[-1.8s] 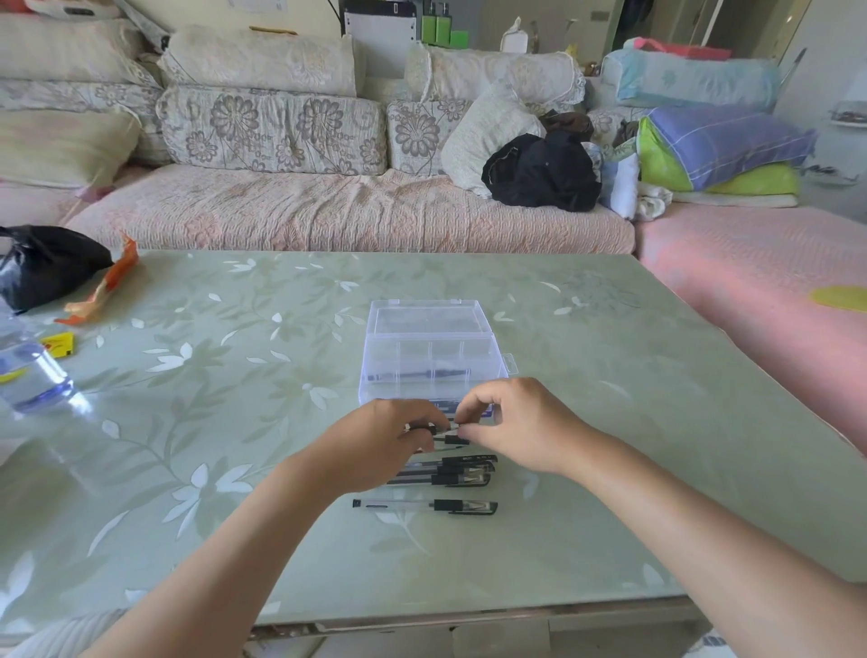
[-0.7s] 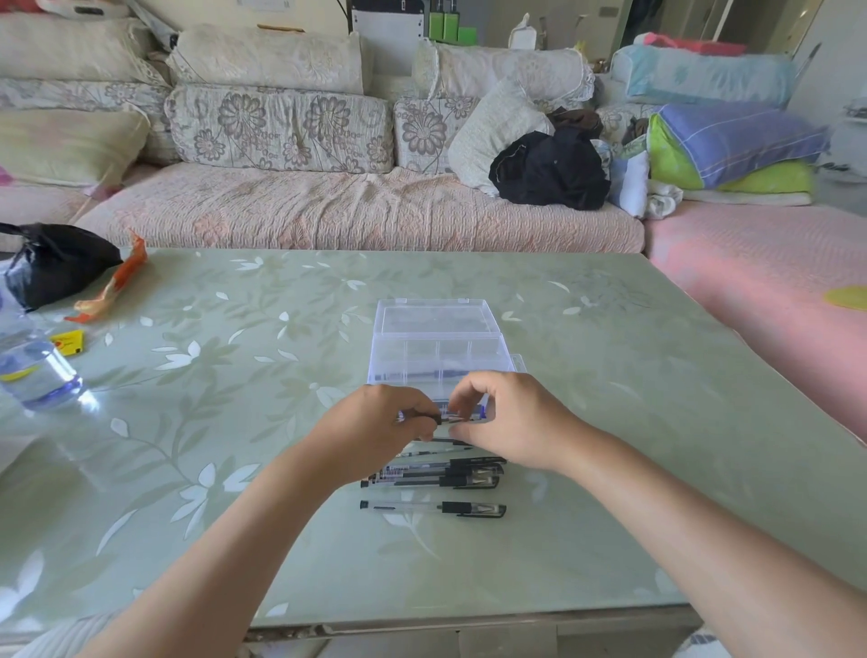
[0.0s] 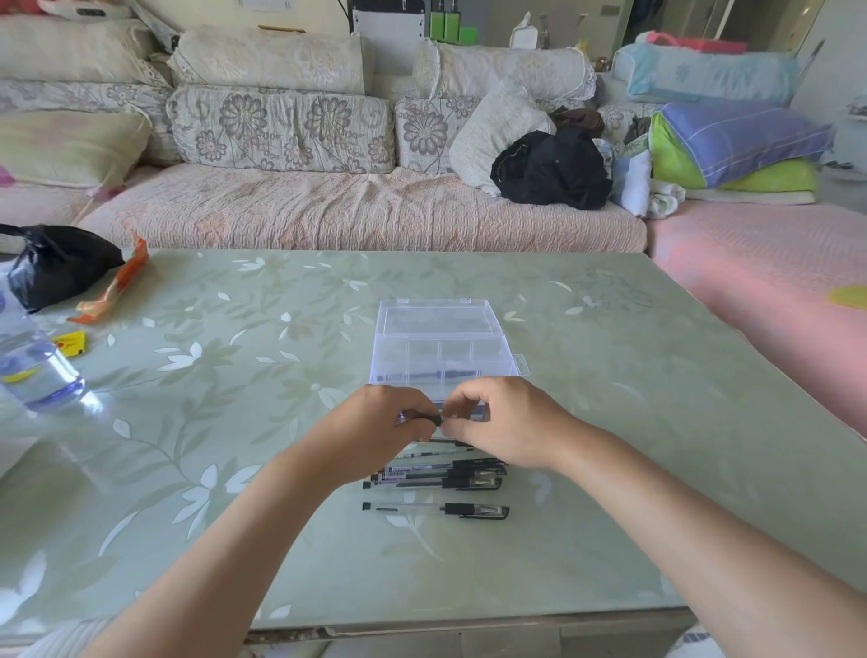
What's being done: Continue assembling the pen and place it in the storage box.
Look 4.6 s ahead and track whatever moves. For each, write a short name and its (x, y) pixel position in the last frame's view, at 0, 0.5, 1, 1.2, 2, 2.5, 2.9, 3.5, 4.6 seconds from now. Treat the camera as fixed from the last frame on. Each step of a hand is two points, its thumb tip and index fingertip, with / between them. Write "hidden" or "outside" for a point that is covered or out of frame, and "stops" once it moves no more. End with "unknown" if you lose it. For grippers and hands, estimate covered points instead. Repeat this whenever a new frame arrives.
clear gel pen with black grip: (421, 417) (420, 414) (429, 418) (435, 422) (434, 416) (435, 411) (430, 397) (431, 359) (422, 358)
pen cap with black clip: (534, 446) (534, 446) (534, 446) (539, 426) (479, 415) (475, 410) (450, 396) hidden hidden
left hand: (428, 423)/(441, 424) (424, 421)/(436, 424) (430, 420)/(441, 427) (439, 424)/(449, 427) (438, 420)/(447, 420) (420, 412)/(422, 425) (418, 393)/(429, 384) (395, 380)/(377, 358) (408, 439)/(432, 424)
right hand: (439, 424)/(450, 419) (442, 419)/(450, 422) (530, 398)/(519, 404) (518, 431)/(518, 424) (472, 420)/(471, 413) (459, 409)/(450, 412) (453, 398)/(436, 391) (464, 349)/(447, 351) (478, 439)/(462, 431)

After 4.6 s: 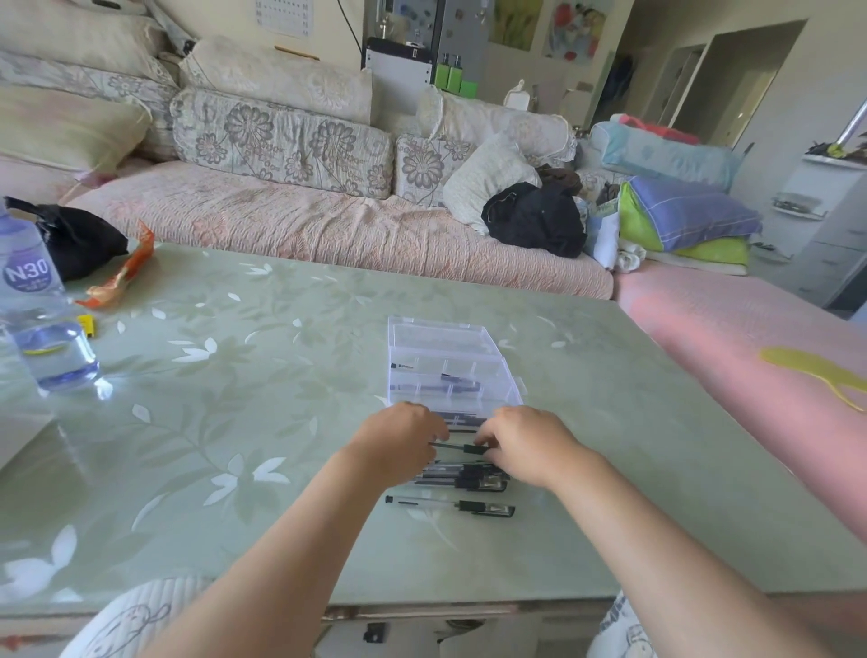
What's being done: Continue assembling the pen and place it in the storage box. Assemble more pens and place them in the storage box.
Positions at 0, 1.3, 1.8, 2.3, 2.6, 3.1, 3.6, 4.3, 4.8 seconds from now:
clear gel pen with black grip: (458, 446) (456, 390) (464, 412) (446, 417) (448, 435) (447, 416) (441, 384) (451, 397) (451, 394)
left hand: (428, 441)/(448, 430) (457, 388)/(460, 393) (459, 406)/(462, 410) (446, 421)/(451, 414) (452, 435)/(453, 432) (438, 423)/(451, 414) (433, 386)/(441, 382) (426, 397)/(430, 395) (430, 396)/(433, 393)
right hand: (489, 445)/(473, 439) (483, 393)/(487, 405) (478, 419)/(478, 400) (526, 450)/(510, 437) (521, 451)/(506, 431) (486, 408)/(475, 415) (473, 379)/(470, 383) (484, 396)/(484, 399) (484, 395)/(483, 396)

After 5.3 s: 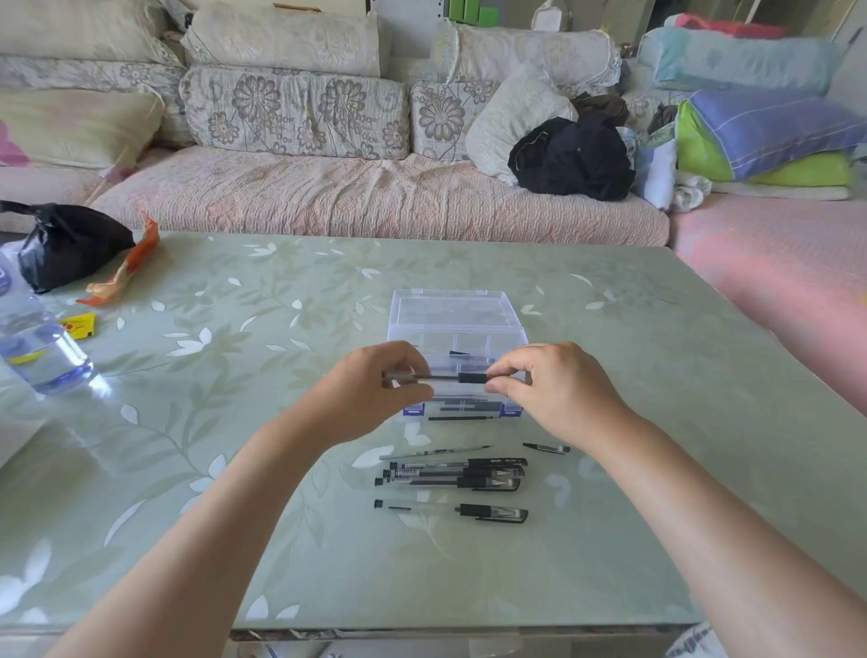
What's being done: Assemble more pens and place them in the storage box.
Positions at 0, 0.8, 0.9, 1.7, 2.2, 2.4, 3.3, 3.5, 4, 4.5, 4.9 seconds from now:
clear gel pen with black grip: (454, 377) (455, 381) (455, 382) (433, 395) (356, 360) (392, 371) (413, 429) (412, 432) (387, 379) (378, 363) (378, 366)
black ink refill: hidden hidden hidden (466, 396) (481, 374) (459, 394) (444, 446) stops
left hand: (430, 385)/(427, 379) (434, 393)/(431, 384) (428, 387)/(431, 377) (437, 392)/(440, 394) (361, 367)/(367, 368) (410, 375)/(419, 365) (429, 426)/(431, 425) (425, 432)/(431, 427) (403, 380)/(401, 385) (387, 360)/(384, 367) (394, 363)/(392, 365)
right hand: (488, 378)/(487, 379) (490, 382)/(488, 382) (489, 383)/(489, 384) (472, 393)/(475, 398) (524, 377)/(524, 385) (497, 390)/(500, 397) (514, 424)/(513, 420) (509, 435)/(496, 435) (496, 373)/(485, 374) (470, 379)/(460, 387) (471, 377)/(464, 386)

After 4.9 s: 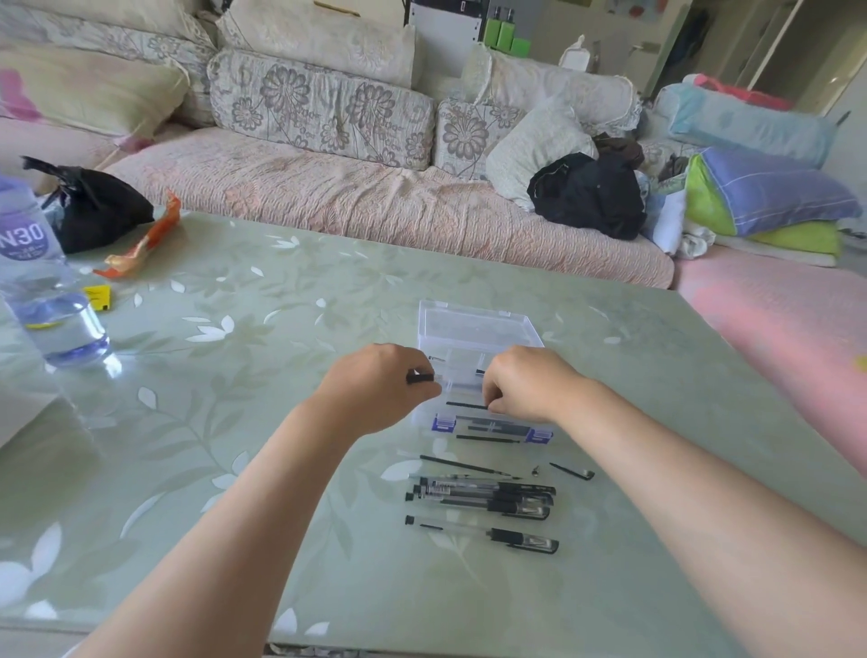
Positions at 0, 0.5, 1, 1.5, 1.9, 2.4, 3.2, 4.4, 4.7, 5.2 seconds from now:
clear gel pen with black grip: (419, 377) (424, 381) (441, 392) (440, 394) (434, 392) (430, 391) (452, 413) (478, 439) stops
black ink refill: (467, 404) (505, 402) (517, 407) (515, 413) (519, 407) (518, 406) (503, 419) hidden hidden hidden
small silver pen tip: (536, 469) (536, 469) (536, 469) (536, 469) (536, 469) (536, 469) (536, 469) (531, 456) (516, 441) (501, 438)
left hand: (437, 377)/(432, 378) (439, 380)/(448, 383) (454, 392)/(468, 403) (451, 395)/(472, 406) (451, 396)/(472, 395) (452, 395)/(469, 393) (464, 416)/(481, 416) (491, 446)/(505, 445) (491, 444)/(505, 443) (483, 446)/(491, 438)
right hand: (503, 398)/(493, 406) (534, 406)/(527, 406) (547, 410)/(540, 413) (546, 412)/(537, 416) (553, 406)/(544, 412) (551, 406)/(542, 412) (519, 431)/(521, 410) (534, 458)/(533, 458) (516, 443)/(520, 437) (502, 447)/(503, 435)

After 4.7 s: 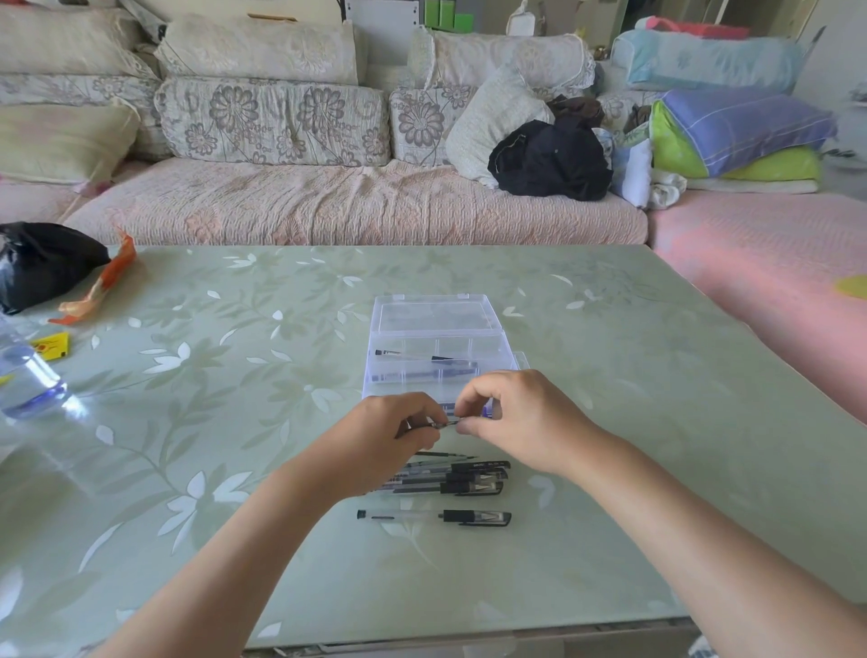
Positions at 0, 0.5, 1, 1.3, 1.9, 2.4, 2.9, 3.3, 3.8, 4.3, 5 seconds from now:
clear gel pen with black grip: (420, 423) (421, 425) (421, 424) (421, 424) (418, 424) (420, 426) (426, 425) (427, 420) (433, 426) stops
pen cap with black clip: (526, 442) (526, 442) (526, 442) (526, 442) (526, 442) (526, 442) (526, 442) (526, 442) (514, 438) (490, 427) (478, 422)
left hand: (432, 428)/(446, 426) (425, 432)/(431, 423) (436, 433)/(436, 426) (434, 433)/(434, 425) (432, 432)/(432, 426) (435, 432)/(432, 426) (439, 431)/(440, 424) (438, 421)/(441, 418) (441, 432)/(445, 424) (447, 439)/(451, 433) (433, 429)/(447, 425)
right hand: (455, 425)/(460, 418) (440, 431)/(441, 418) (439, 419)/(448, 425) (446, 424)/(457, 423) (443, 425)/(449, 417) (446, 431)/(458, 427) (451, 428)/(457, 431) (532, 401)/(521, 404) (513, 435)/(515, 432) (475, 434)/(476, 427) (455, 423)/(456, 437)

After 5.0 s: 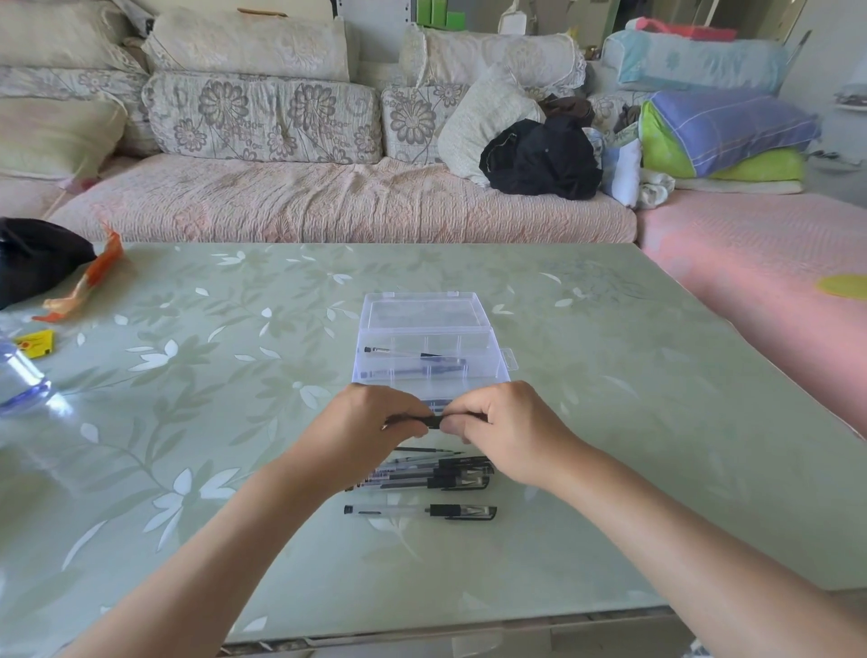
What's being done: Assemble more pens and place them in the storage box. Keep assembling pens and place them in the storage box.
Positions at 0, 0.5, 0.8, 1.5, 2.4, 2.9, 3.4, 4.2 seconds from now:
clear gel pen with black grip: (423, 421) (423, 373) (426, 331) (412, 356) stops
pen cap with black clip: (465, 417) (471, 372) (466, 329) hidden hidden hidden hidden hidden
clear gel pen with black grip: hidden (433, 464) (433, 464) (433, 464) (433, 464) (439, 457) (438, 457) (418, 447)
left hand: (420, 423)/(434, 419) (378, 379)/(388, 363) (379, 374)/(373, 345) (380, 380)/(373, 350) (411, 465)/(415, 457) (411, 457)/(418, 453) (411, 455)/(418, 451) (411, 444)/(412, 444)
right hand: (442, 417)/(443, 431) (458, 373)/(449, 370) (458, 330)/(451, 329) (436, 354)/(419, 355) (472, 456)/(465, 456) (472, 437)/(463, 444) (465, 440)/(454, 447) (426, 449)/(443, 452)

